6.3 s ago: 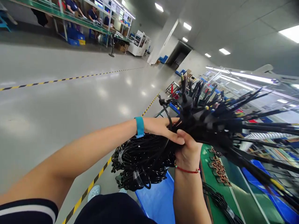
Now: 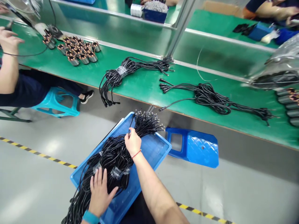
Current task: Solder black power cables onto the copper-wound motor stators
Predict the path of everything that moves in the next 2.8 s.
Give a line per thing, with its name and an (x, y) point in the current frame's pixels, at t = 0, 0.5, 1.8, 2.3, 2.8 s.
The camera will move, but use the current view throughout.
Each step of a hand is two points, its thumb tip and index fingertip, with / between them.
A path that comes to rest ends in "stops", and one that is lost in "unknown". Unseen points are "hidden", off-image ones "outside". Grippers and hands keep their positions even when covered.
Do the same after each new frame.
large bunch of black power cables: (114, 159) (113, 160) (121, 158) (119, 161) (120, 161)
left hand: (115, 183)/(106, 169) (111, 187)/(102, 174) (138, 136)/(132, 126) unknown
right hand: (128, 134)/(129, 129) (138, 149)/(141, 142) (137, 142)/(137, 142) (133, 140)/(133, 141) (153, 165)/(157, 159)

